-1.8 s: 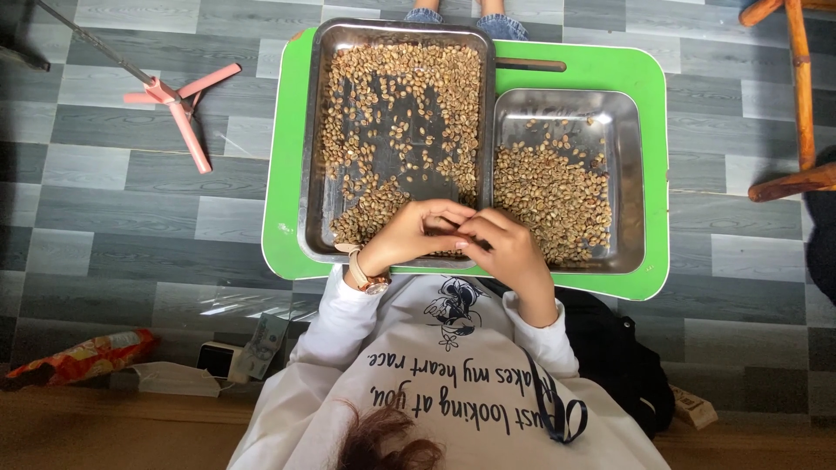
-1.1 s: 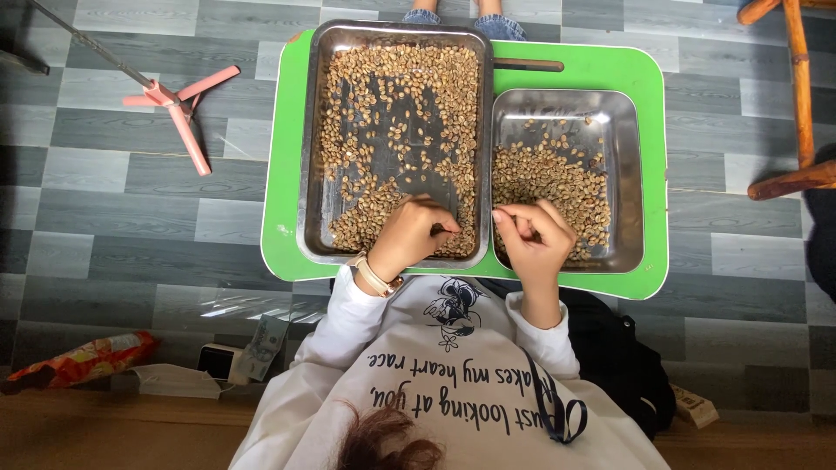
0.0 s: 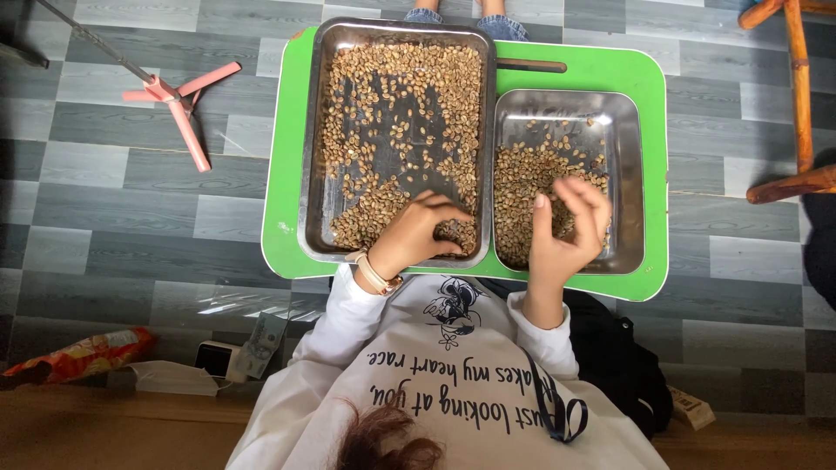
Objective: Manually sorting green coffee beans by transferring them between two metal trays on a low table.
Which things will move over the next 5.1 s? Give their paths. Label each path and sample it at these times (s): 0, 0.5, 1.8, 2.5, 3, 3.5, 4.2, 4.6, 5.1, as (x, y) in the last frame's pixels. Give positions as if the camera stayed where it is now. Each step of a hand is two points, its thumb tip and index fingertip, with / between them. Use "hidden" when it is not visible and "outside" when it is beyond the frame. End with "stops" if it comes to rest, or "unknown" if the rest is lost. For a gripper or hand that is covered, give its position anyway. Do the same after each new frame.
left hand: (459, 253)/(470, 220) (457, 230)/(460, 222) (458, 236)/(462, 222) (462, 254)/(467, 222) (459, 260)/(469, 237) (455, 232)/(460, 230) (455, 240)/(464, 209) (461, 233)/(468, 189) (464, 248)/(476, 214)
right hand: (543, 191)/(554, 178) (478, 213)/(486, 202) (457, 235)/(458, 213) (463, 236)/(454, 234) (563, 198)/(592, 180) (519, 202)/(522, 192) (453, 238)/(453, 230) (469, 218)/(465, 215) (538, 193)/(563, 165)

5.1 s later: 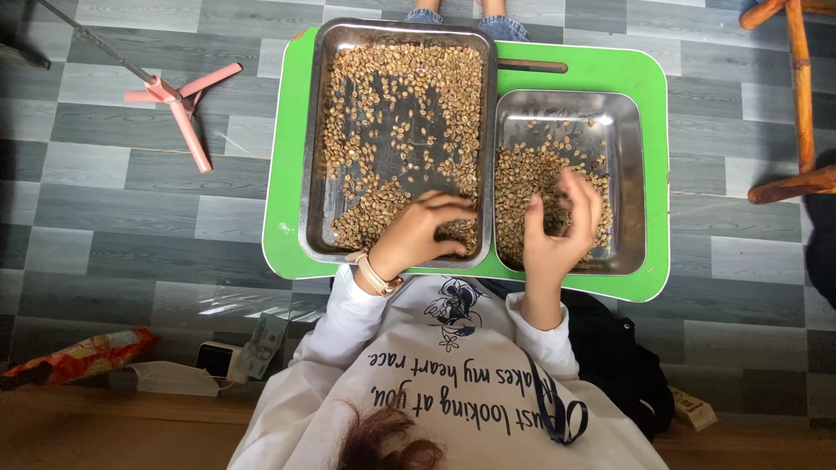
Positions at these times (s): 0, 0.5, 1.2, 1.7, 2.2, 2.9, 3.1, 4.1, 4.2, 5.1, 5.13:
left hand: (464, 248)/(477, 214) (455, 239)/(461, 235) (456, 245)/(464, 210) (459, 236)/(467, 201) (462, 240)/(472, 213) (463, 250)/(472, 225) (456, 258)/(469, 237) (449, 235)/(453, 201) (451, 237)/(456, 206) (459, 238)/(463, 218) (458, 241)/(464, 220)
right hand: (539, 193)/(563, 165) (487, 207)/(498, 181) (457, 236)/(451, 231) (463, 228)/(459, 228) (515, 207)/(514, 208) (533, 196)/(548, 171) (521, 200)/(532, 181) (448, 228)/(447, 223) (449, 228)/(448, 225) (533, 198)/(533, 192) (532, 198)/(533, 189)

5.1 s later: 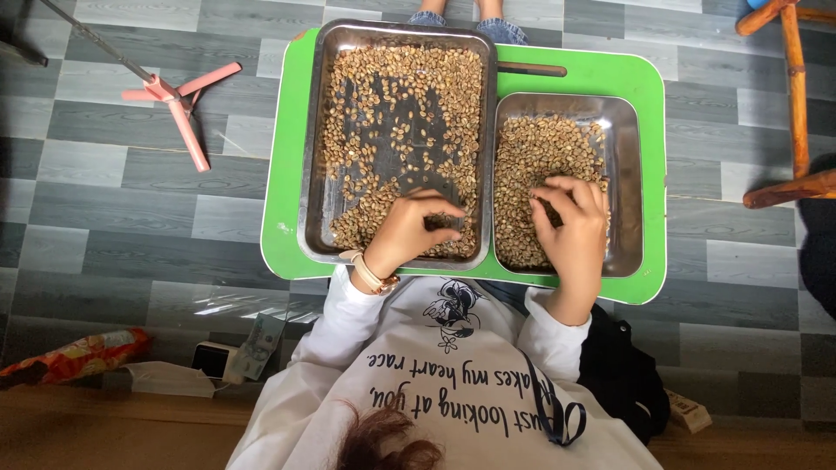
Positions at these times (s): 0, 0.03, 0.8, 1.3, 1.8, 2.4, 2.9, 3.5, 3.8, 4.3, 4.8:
green coffee bean: hidden hidden hidden hidden hidden hidden hidden hidden (456, 235) (459, 215) (467, 223)
left hand: (459, 239)/(464, 219) (459, 242)/(464, 221) (447, 231)/(451, 228) (458, 244)/(461, 213) (459, 229)/(463, 205) (453, 228)/(455, 219) (460, 240)/(465, 215) (453, 250)/(466, 224) (451, 242)/(458, 236) (459, 231)/(459, 201) (465, 234)/(464, 204)
right hand: (533, 199)/(533, 193) (532, 200)/(533, 190) (464, 216)/(460, 212) (455, 233)/(454, 228) (497, 199)/(497, 199) (468, 215)/(471, 203) (459, 232)/(458, 230) (523, 195)/(529, 171) (490, 198)/(499, 180) (462, 223)/(463, 206) (469, 220)/(468, 224)

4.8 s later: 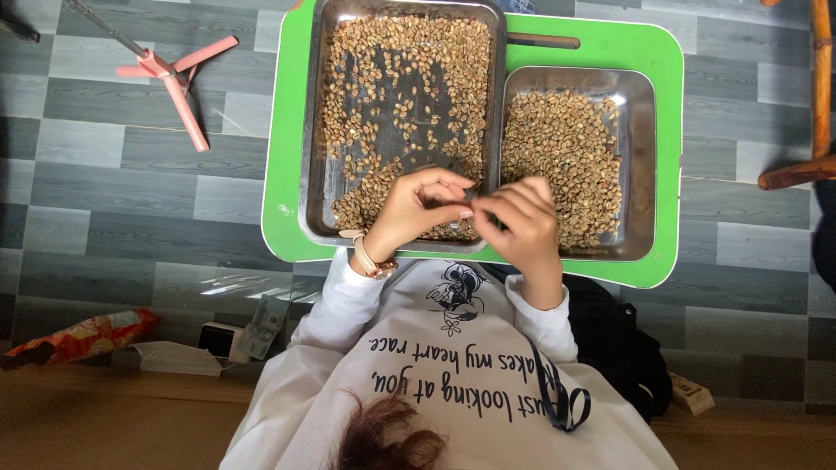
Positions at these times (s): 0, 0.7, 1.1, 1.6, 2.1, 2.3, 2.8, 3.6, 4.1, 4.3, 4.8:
green coffee bean: hidden hidden hidden hidden (434, 192) (464, 203) (458, 218) hidden hidden hidden hidden
left hand: (470, 215)/(470, 183) (457, 208)/(460, 201) (470, 216)/(473, 186) (419, 223)/(424, 188) (427, 199)/(429, 196) (462, 211)/(464, 199) (461, 230)/(465, 210) (460, 224)/(462, 207) (456, 209)/(462, 203) (458, 214)/(466, 208) (453, 200)/(471, 178)
right hand: (475, 200)/(474, 205) (499, 181)/(506, 166) (460, 213)/(465, 202) (532, 174)/(524, 165) (501, 180)/(502, 171) (463, 215)/(466, 199) (459, 223)/(460, 215) (494, 195)/(492, 194) (462, 213)/(466, 196) (463, 213)/(463, 205) (465, 206)/(463, 207)

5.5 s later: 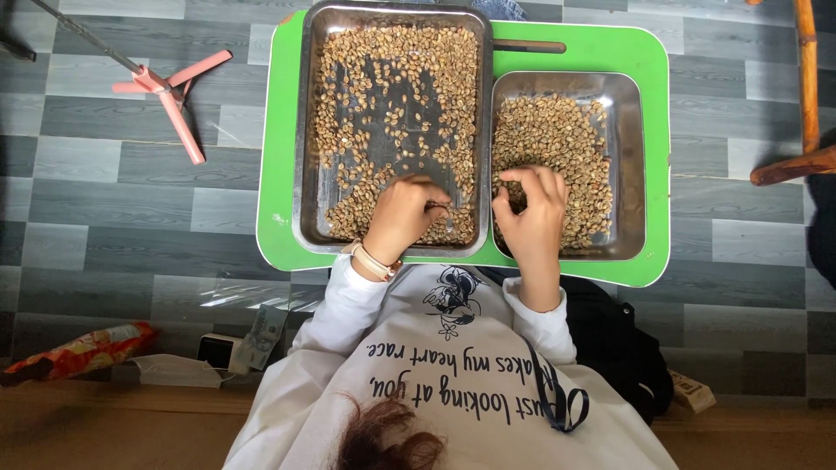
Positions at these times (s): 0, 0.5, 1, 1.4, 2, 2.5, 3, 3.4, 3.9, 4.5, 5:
green coffee bean: (447, 206) (454, 208) (460, 217) hidden hidden hidden hidden hidden hidden hidden hidden
left hand: (445, 215)/(446, 205) (455, 219)/(457, 197) (462, 233)/(469, 197) (455, 217)/(457, 189) (449, 223)/(452, 216) (460, 226)/(462, 196) (460, 242)/(469, 191) (462, 221)/(464, 190) (449, 229)/(450, 213) (450, 216)/(455, 209) (462, 238)/(467, 191)
right hand: (504, 192)/(502, 180) (451, 220)/(451, 209) (464, 212)/(457, 211) (534, 180)/(549, 165) (506, 184)/(510, 177) (457, 222)/(449, 213) (457, 227)/(449, 224) (471, 205)/(465, 203) (514, 174)/(533, 154) (469, 205)/(472, 189) (456, 224)/(453, 220)

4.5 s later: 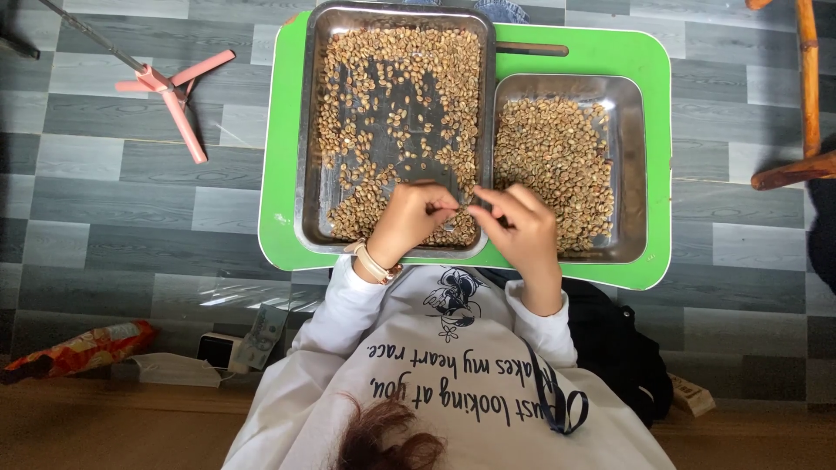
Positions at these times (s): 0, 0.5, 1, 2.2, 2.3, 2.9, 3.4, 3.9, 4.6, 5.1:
left hand: (451, 217)/(457, 210) (463, 240)/(469, 192) (455, 209)/(451, 182) (461, 233)/(466, 191) (463, 235)/(466, 193) (450, 226)/(453, 220) (456, 228)/(460, 189) (469, 234)/(469, 203) (451, 228)/(452, 225) (455, 229)/(460, 217)
right hand: (470, 206)/(474, 191) (457, 226)/(455, 221) (524, 183)/(516, 179) (454, 227)/(452, 219) (456, 219)/(455, 213) (504, 180)/(513, 159) (455, 231)/(452, 220) (468, 214)/(459, 209) (494, 183)/(504, 163) (451, 235)/(455, 220)

